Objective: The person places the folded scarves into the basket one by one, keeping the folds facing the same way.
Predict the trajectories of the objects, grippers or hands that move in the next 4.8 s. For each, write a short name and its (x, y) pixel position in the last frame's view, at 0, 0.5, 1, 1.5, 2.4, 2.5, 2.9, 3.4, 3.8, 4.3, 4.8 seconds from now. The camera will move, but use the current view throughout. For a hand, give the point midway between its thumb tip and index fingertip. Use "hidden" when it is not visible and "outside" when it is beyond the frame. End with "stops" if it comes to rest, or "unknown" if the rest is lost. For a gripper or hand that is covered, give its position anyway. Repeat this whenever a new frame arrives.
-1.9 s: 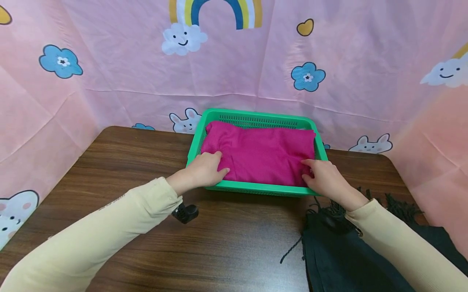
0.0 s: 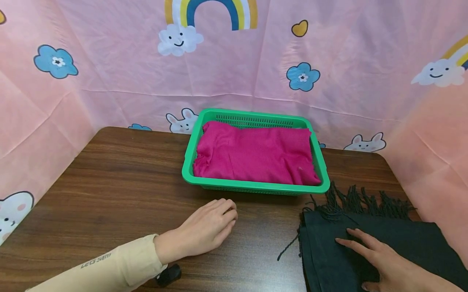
dark green fringed scarf: (382, 258) (382, 259) (353, 260) (320, 259) (276, 256) (272, 256) (268, 255) (265, 256) (267, 255) (267, 254) (263, 254)
left hand: (227, 223) (224, 225) (240, 244) (247, 258) (217, 249) (213, 250) (208, 252) (200, 238) (191, 230) (207, 242) (224, 244)
right hand: (337, 263) (330, 265) (296, 262) (256, 264) (215, 263) (211, 264) (217, 264) (276, 250) (321, 229) (313, 236) (288, 248)

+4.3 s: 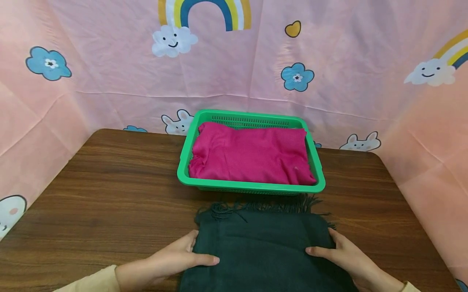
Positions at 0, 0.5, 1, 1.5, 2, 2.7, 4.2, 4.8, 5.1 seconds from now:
dark green fringed scarf: (263, 255) (259, 255) (255, 255) (255, 250) (253, 232) (251, 201) (251, 149) (252, 139) (251, 146)
left hand: (202, 244) (220, 245) (214, 243) (202, 231) (197, 216) (194, 181) (196, 126) (200, 117) (191, 119)
right hand: (310, 236) (284, 249) (285, 243) (296, 234) (302, 216) (301, 181) (294, 126) (291, 119) (287, 127)

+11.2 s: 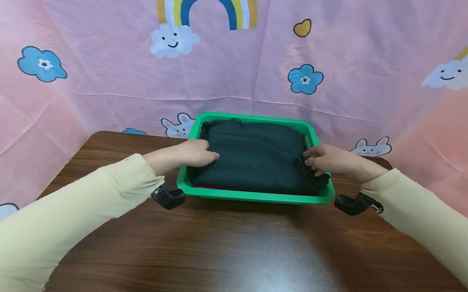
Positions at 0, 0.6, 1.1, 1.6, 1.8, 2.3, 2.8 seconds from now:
left hand: (206, 150) (208, 167) (206, 166) unknown
right hand: (297, 157) (296, 174) (293, 176) (292, 155) (291, 145) (290, 152) (302, 175)

